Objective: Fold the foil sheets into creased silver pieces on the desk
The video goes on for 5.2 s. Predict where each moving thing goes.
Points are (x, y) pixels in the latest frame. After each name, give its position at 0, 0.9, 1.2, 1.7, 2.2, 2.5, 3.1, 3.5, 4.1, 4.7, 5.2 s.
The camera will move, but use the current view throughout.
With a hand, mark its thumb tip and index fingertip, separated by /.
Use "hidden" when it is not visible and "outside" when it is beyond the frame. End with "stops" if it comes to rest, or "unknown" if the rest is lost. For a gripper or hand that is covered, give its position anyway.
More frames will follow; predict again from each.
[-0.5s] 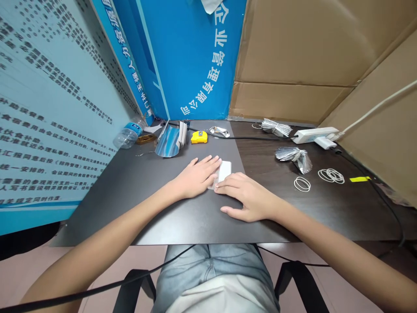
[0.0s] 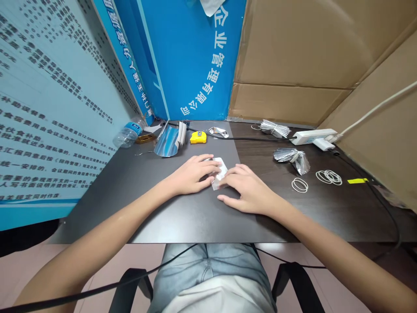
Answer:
folded silver and white foil sheet: (219, 172) (212, 168) (208, 164) (209, 159) (208, 173) (211, 178) (211, 181) (212, 175) (211, 172) (212, 176) (212, 181)
left hand: (214, 178)/(221, 174) (220, 178)/(212, 154) (211, 169)/(213, 157) (217, 163)/(212, 156) (214, 163)/(212, 161) (215, 165)/(215, 162) (215, 164)/(214, 163) (213, 163)/(214, 161) (214, 167)/(215, 166) stops
right hand: (220, 199)/(220, 189) (221, 169)/(225, 169) (219, 156)/(224, 153) (217, 158)/(216, 159) (219, 166)/(216, 160) (220, 165)/(217, 163) (219, 166)/(217, 164) (221, 165)/(218, 162) (220, 169)/(217, 162) (221, 168)/(218, 168) (219, 167)/(219, 168)

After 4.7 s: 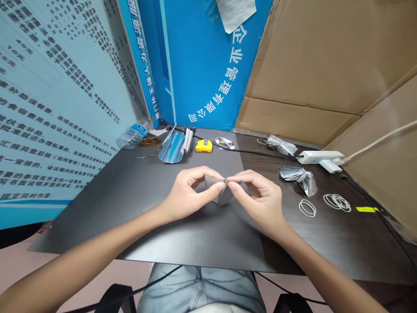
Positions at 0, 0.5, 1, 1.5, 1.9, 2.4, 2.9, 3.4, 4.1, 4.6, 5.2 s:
folded silver and white foil sheet: (220, 192) (219, 197) (217, 196) (215, 199) (217, 202) (216, 198) (215, 198) (208, 191) (208, 198) (210, 197) (212, 196)
left hand: (224, 186)/(224, 184) (224, 184)/(225, 184) (224, 183)/(223, 183) (220, 179)/(219, 179) (222, 178)/(218, 180) (219, 175)/(212, 176) (219, 177)/(219, 179) (215, 169)/(212, 175) (214, 179)/(215, 179) (210, 192)/(207, 192) (214, 204)/(210, 193)
right hand: (231, 183)/(227, 184) (228, 182)/(228, 183) (227, 184)/(225, 182) (231, 179)/(230, 175) (230, 176)/(231, 178) (224, 179)/(225, 180) (220, 183)/(220, 184) (216, 187)/(219, 192) (218, 198)/(218, 197) (216, 200)/(219, 198) (217, 196)/(217, 187)

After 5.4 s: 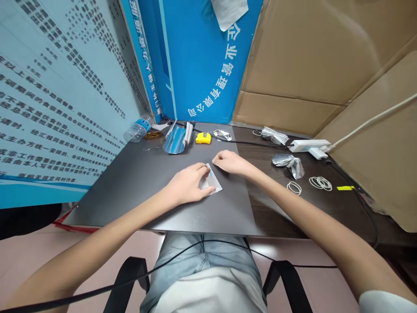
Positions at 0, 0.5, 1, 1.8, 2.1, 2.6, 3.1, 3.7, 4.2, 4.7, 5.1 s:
folded silver and white foil sheet: (210, 180) (211, 180) (210, 177) (222, 169) (221, 170) (221, 172) (219, 173) (220, 174) (221, 175) (217, 173) (217, 176)
left hand: (214, 188)/(209, 179) (213, 188)/(210, 158) (214, 188)/(214, 155) (225, 154)/(221, 155) (222, 154)/(220, 157) (221, 154)/(221, 155) (220, 154)/(218, 158) (220, 156)/(218, 161) stops
right hand: (215, 164)/(218, 168) (206, 167)/(212, 167) (208, 168)/(205, 164) (225, 154)/(226, 156) (225, 157)/(222, 157) (227, 161)/(218, 160) (223, 164)/(217, 162) (218, 158)/(221, 164) (217, 159)/(223, 164) (222, 156)/(220, 162) (219, 161)/(223, 166)

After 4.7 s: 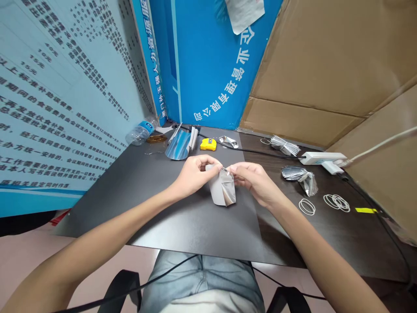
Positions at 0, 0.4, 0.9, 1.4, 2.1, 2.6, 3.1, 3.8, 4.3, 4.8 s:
folded silver and white foil sheet: (222, 187) (222, 190) (225, 194) (233, 204) (230, 152) (230, 172) (230, 173) (225, 165) (224, 157) (224, 160)
left hand: (224, 167)/(222, 169) (224, 168)/(221, 170) (228, 174)/(224, 180) (231, 182)/(211, 192) (228, 168)/(219, 169) (224, 171)/(216, 173) (222, 174)/(217, 176) (221, 168)/(216, 169) (220, 168)/(215, 169) (223, 172)/(215, 173)
right hand: (229, 168)/(226, 174) (225, 173)/(229, 178) (224, 176)/(229, 180) (229, 184)/(233, 188) (226, 166)/(224, 159) (226, 185)/(231, 187) (233, 183)/(234, 170) (226, 175)/(219, 177) (225, 176)/(220, 168) (219, 174)/(221, 175)

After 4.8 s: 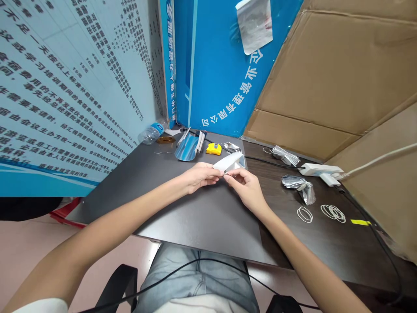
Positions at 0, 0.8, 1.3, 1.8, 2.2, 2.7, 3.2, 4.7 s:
left hand: (228, 175)/(220, 175) (227, 175)/(222, 176) (223, 175)/(222, 178) (230, 179)/(227, 178) (228, 174)/(225, 177) (227, 175)/(227, 176) (227, 173)/(226, 176) (233, 174)/(233, 171)
right hand: (224, 176)/(226, 177) (226, 173)/(229, 176) (225, 173)/(229, 176) (227, 171)/(232, 175) (226, 172)/(230, 175) (227, 172)/(232, 175) (227, 172)/(232, 175) (231, 172)/(236, 177)

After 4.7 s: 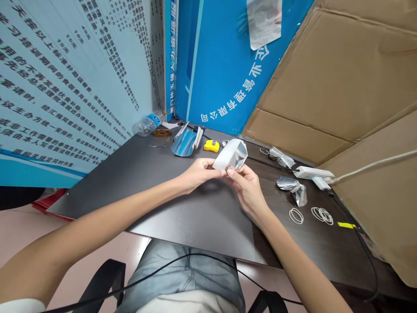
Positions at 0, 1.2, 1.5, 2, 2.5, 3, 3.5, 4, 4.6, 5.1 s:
folded silver and white foil sheet: (231, 156) (224, 156) (227, 162) (227, 176) (228, 176) (224, 179) (222, 178) (221, 180) (224, 180) (226, 179)
left hand: (231, 173)/(230, 170) (229, 168)/(224, 169) (227, 174)/(222, 169) (220, 197)/(229, 188) (221, 203)/(232, 191) (220, 203)/(231, 193) (224, 209)/(229, 193) (223, 219)/(229, 196) (226, 200)/(228, 189) (224, 188)/(228, 181)
right hand: (229, 170)/(233, 176) (229, 170)/(229, 176) (237, 166)/(235, 168) (229, 179)/(235, 178) (235, 178)/(228, 177) (233, 180)/(228, 180) (231, 181)/(227, 180) (229, 184)/(226, 181) (229, 190)/(225, 181) (231, 190)/(225, 181)

